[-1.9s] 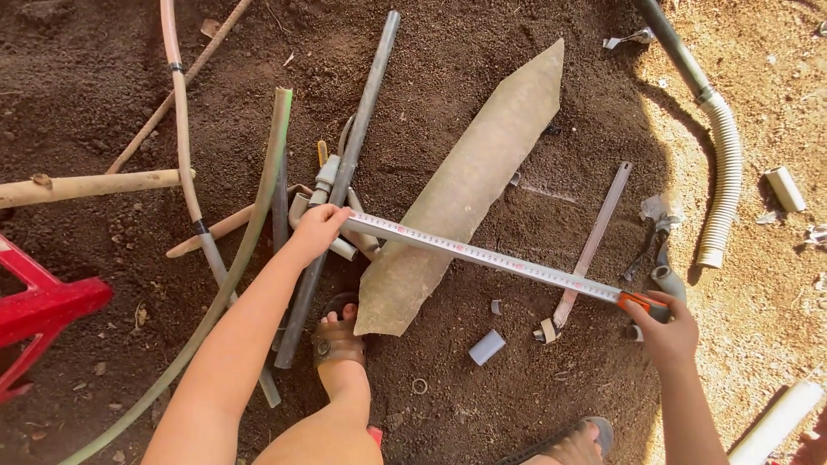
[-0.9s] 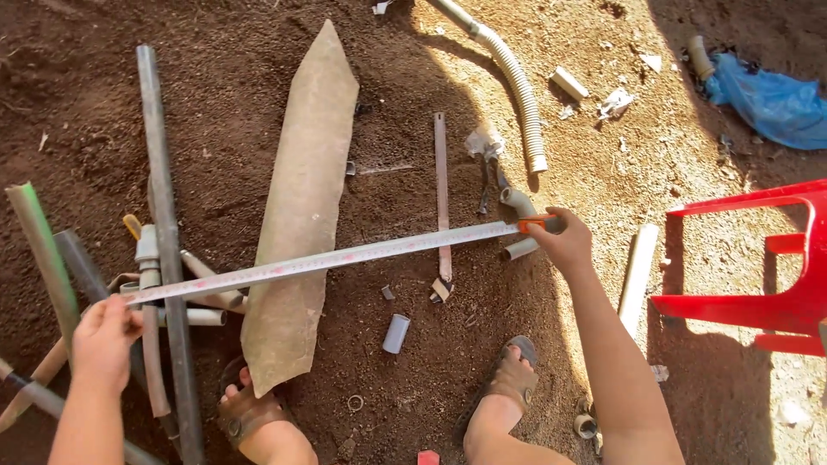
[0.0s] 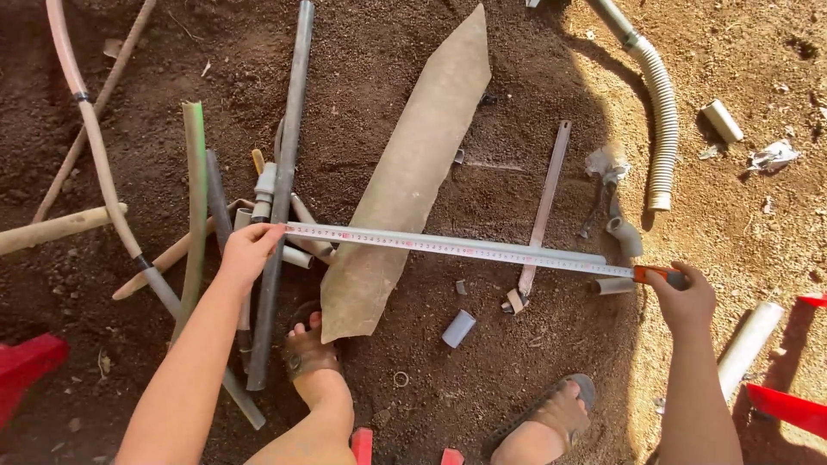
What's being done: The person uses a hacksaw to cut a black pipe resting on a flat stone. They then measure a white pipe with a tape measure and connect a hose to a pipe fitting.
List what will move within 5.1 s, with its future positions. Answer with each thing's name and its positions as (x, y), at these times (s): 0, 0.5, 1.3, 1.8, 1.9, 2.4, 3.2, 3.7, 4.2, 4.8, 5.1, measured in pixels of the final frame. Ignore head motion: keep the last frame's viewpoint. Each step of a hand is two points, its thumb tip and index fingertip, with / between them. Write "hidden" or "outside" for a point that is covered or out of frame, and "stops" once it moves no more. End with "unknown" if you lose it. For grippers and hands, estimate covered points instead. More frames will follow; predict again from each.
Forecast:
orange and black tape measure: (659, 276) (655, 267) (646, 265) (646, 264) (646, 264) (639, 260) (643, 266) (642, 266) (648, 279) (654, 293) (648, 296)
right hand: (643, 274)/(671, 266) (637, 266)/(667, 258) (627, 267)/(656, 256) (627, 270)/(640, 250) (627, 269)/(640, 250) (619, 263)/(629, 258) (622, 270)/(630, 262) (621, 268)/(630, 265) (629, 288)/(639, 271) (630, 304)/(632, 292) (623, 306)/(629, 293)

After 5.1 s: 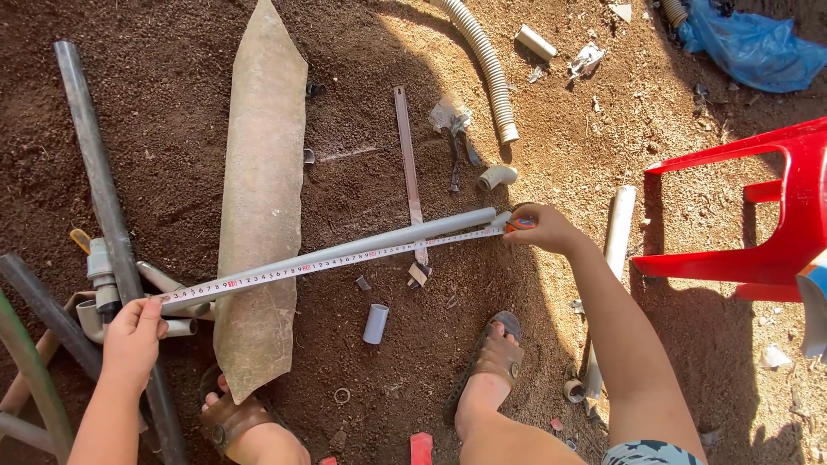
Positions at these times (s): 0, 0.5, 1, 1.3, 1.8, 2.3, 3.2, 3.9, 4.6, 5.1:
orange and black tape measure: (521, 225) (522, 229) (520, 240) (520, 237) (522, 233) (525, 244) (535, 228) (521, 240) (516, 243) (529, 247)
left hand: (153, 302)/(164, 308) (153, 303)/(164, 307) (149, 304)/(161, 309) (149, 302)/(161, 308) (146, 302)/(160, 308) (116, 307)/(124, 326) (130, 317)/(153, 329) (172, 297)/(170, 276) (164, 322)/(169, 293) (155, 303)/(167, 287)
right hand: (507, 242)/(509, 227) (511, 245)/(510, 228) (514, 251)/(508, 240) (513, 245)/(511, 243) (514, 246)/(511, 237) (519, 233)/(518, 235) (539, 217)/(537, 222) (524, 233)/(516, 228) (529, 233)/(522, 220) (542, 234)/(536, 221)

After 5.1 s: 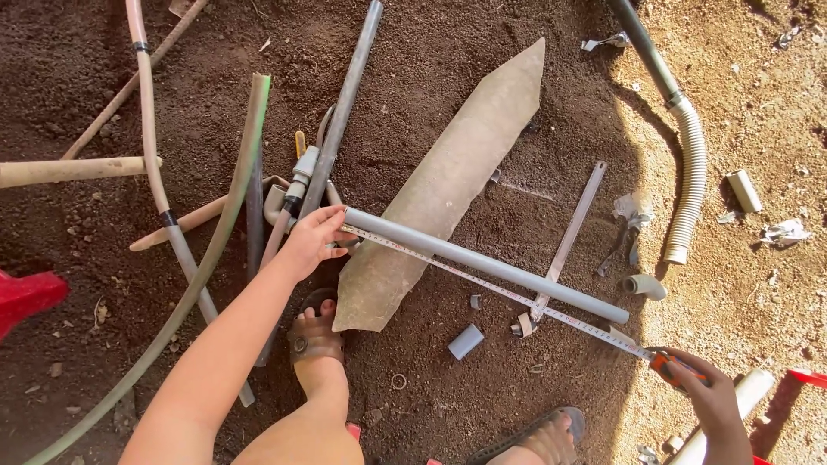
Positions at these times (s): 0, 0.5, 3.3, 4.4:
orange and black tape measure: (668, 369) (689, 361) hidden (526, 376)
light grey PVC pipe: (486, 264) (484, 260) (503, 272) (503, 272)
short dark grey pipe: (255, 232) (255, 232) (268, 190) (337, 104)
left hand: (337, 214)/(346, 208) (345, 215)/(344, 201) (275, 233)/(264, 233) (338, 190)/(335, 181)
right hand: (668, 366)/(666, 350) (671, 359)/(683, 345) unknown

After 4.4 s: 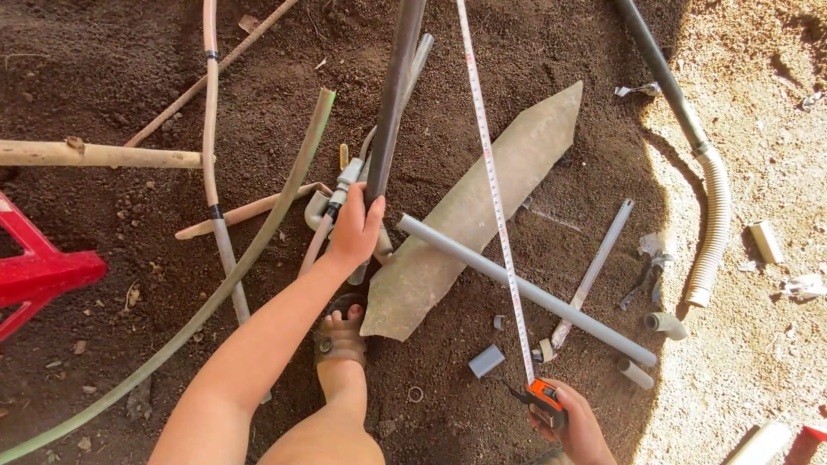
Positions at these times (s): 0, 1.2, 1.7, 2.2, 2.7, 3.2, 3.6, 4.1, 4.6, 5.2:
orange and black tape measure: (545, 402) (526, 385) (483, 378) (476, 380) (481, 377) (505, 373) (512, 380) (505, 384) (512, 376) (534, 348)
short dark grey pipe: (388, 123) (387, 135) (350, 149) (348, 148) (342, 142) (303, 192) (317, 220) (303, 228) stops
long dark grey pipe: (367, 174) (367, 174) (367, 174) (367, 174) (367, 174) (367, 174) (367, 174) (354, 197) (361, 188) (464, 119)
left hand: (378, 201)/(376, 193) (393, 198)/(393, 194) (372, 188)/(381, 171) (369, 183)/(380, 175) (355, 180)/(368, 176) (301, 237)/(304, 243) (300, 272)/(292, 267) (329, 251)/(318, 244) (346, 233)/(328, 237) (400, 233)/(393, 225)
right hand: (557, 391)/(532, 383) (534, 376)/(515, 369) (491, 368)/(473, 367) (484, 369)/(465, 367) (488, 366)/(467, 361) (516, 361)/(497, 355) (521, 366)/(502, 361) (516, 367)/(496, 367) (525, 360)/(504, 359) (555, 340)/(531, 329)

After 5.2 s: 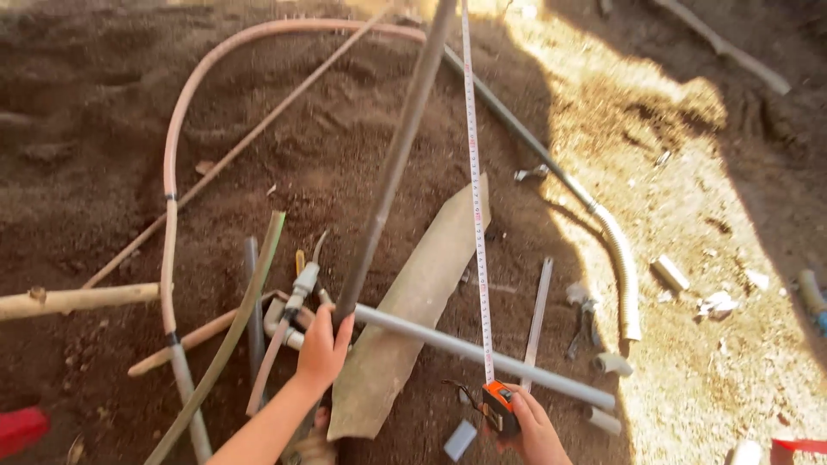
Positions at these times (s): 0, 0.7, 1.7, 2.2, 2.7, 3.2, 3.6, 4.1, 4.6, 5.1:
orange and black tape measure: (500, 407) (494, 405) (501, 405) (501, 406) (470, 407) (447, 404) (432, 409) (431, 418) stops
long dark grey pipe: (380, 213) (365, 195) (365, 200) (365, 202) (403, 225) (402, 245) (416, 253) (418, 260) (407, 274) (401, 279)
left hand: (350, 321)/(342, 315) (349, 324)/(346, 318) (348, 328)/(345, 320) (349, 327)/(345, 320) (388, 329)/(388, 329) (400, 337)/(404, 339) (409, 349)/(414, 345) (410, 358)/(415, 355) stops
right hand: (516, 393)/(494, 388) (507, 399)/(487, 390) (517, 392)/(492, 383) (514, 393)/(492, 385) (477, 393)/(458, 382) (455, 393)/(439, 381) (438, 402)/(427, 395) (435, 409)/(424, 406) (427, 431)/(423, 396) (424, 442)/(424, 402)

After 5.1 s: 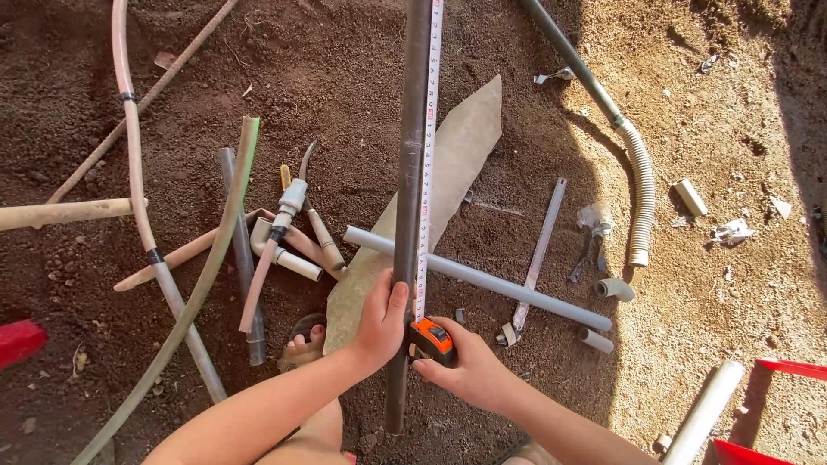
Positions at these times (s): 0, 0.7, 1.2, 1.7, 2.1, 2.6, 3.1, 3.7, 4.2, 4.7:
long dark grey pipe: (410, 200) (415, 204) (408, 207) (400, 213) stops
left hand: (403, 286)/(412, 285) (408, 291)/(415, 289) (423, 305)/(415, 295) (414, 302)/(414, 291) (418, 302)/(416, 298) (419, 304)/(415, 297) (418, 301)/(416, 295) (416, 289)/(415, 285) stops
right hand: (421, 366)/(422, 329) (416, 374)/(418, 333) (413, 382)/(414, 338) (411, 385)/(418, 325) (418, 379)/(418, 333) (420, 373)/(422, 333) (419, 370)/(422, 330) (423, 368)/(430, 315) stops

